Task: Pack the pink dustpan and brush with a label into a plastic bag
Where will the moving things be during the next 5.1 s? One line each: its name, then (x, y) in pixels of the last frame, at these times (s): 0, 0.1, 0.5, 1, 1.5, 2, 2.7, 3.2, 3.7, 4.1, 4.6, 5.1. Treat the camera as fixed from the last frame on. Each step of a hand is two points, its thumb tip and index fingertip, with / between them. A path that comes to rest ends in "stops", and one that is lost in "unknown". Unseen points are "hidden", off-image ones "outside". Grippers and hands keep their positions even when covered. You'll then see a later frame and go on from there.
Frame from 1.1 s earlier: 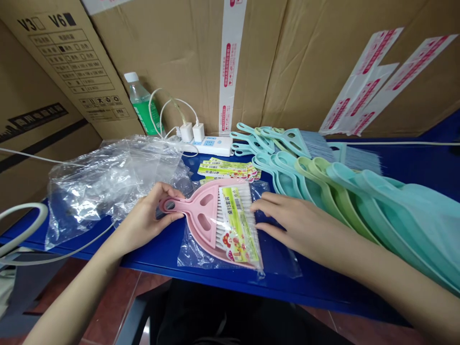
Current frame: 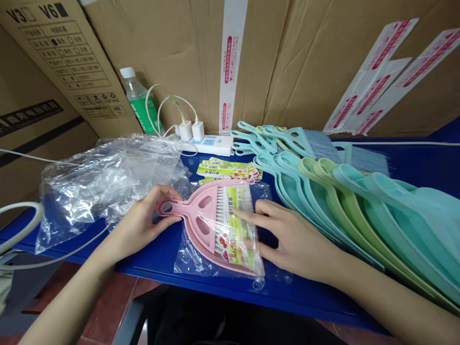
left hand: (178, 212)/(179, 200) (178, 212)/(178, 200) (177, 209)/(178, 198) (169, 207)/(182, 197) (220, 227)/(248, 225) (223, 231)/(251, 241) (220, 241)/(250, 248) (223, 238)/(251, 245) (226, 231)/(249, 227) (225, 233)/(249, 230) (225, 235)/(249, 232) (221, 240)/(251, 243)
right hand: (248, 236)/(230, 213) (248, 234)/(229, 211) (249, 227)/(231, 210) (254, 220)/(244, 218) (256, 203)/(243, 204) (246, 201)/(247, 212) (248, 190)/(245, 196) (248, 192)/(247, 198) (247, 193)/(246, 199) (242, 196)/(244, 204) (244, 193)/(244, 203) (244, 191)/(243, 200)

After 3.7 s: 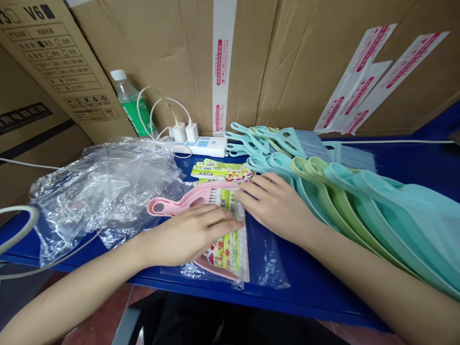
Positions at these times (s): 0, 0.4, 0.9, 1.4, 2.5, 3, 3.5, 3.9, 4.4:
left hand: (219, 234)/(242, 228) (219, 236)/(243, 231) (219, 237)/(243, 234) (216, 242)/(245, 244) (221, 244)/(248, 259) (228, 293)/(250, 273) (230, 290)/(250, 284) (230, 287)/(249, 282) (230, 287)/(248, 280)
right hand: (240, 195)/(240, 201) (236, 198)/(238, 206) (237, 194)/(239, 204) (237, 192)/(237, 201) (250, 202)/(240, 205) (250, 203)/(233, 194) (248, 201)/(236, 195) (255, 189)/(239, 181) (249, 193)/(238, 191)

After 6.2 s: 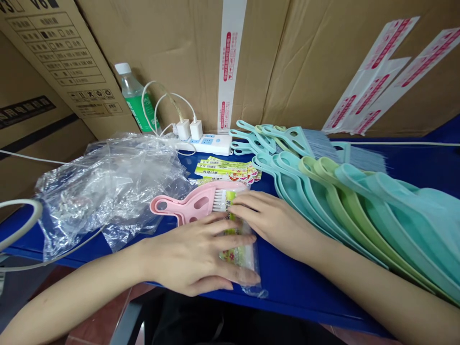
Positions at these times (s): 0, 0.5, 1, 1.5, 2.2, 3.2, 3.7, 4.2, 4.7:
pink dustpan and brush set with label: (214, 228) (214, 228) (213, 229) (213, 229) (213, 230) (213, 230) (213, 230) (216, 237) (216, 237)
clear plastic bag: (221, 238) (221, 238) (221, 236) (221, 237) (220, 239) (220, 240) (220, 240) (223, 248) (222, 248)
left hand: (238, 288)/(256, 283) (239, 295)/(254, 283) (251, 309)/(251, 305) (252, 294)/(250, 294) (248, 308)/(240, 305) (242, 309)/(233, 314) (248, 323)/(225, 322) (247, 344)/(241, 333) (249, 328)/(243, 329)
right hand: (241, 212)/(231, 220) (244, 210)/(223, 204) (231, 245)/(222, 201) (231, 257)/(221, 201) (231, 266)/(218, 201) (227, 223)/(218, 196) (233, 201)/(223, 177) (244, 190)/(231, 198) (251, 194)/(234, 190)

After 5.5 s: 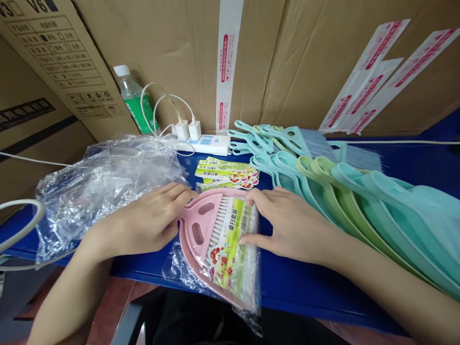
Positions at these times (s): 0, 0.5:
left hand: (180, 212)/(201, 206) (179, 210)/(207, 189)
right hand: (240, 236)/(241, 208) (239, 233)/(238, 189)

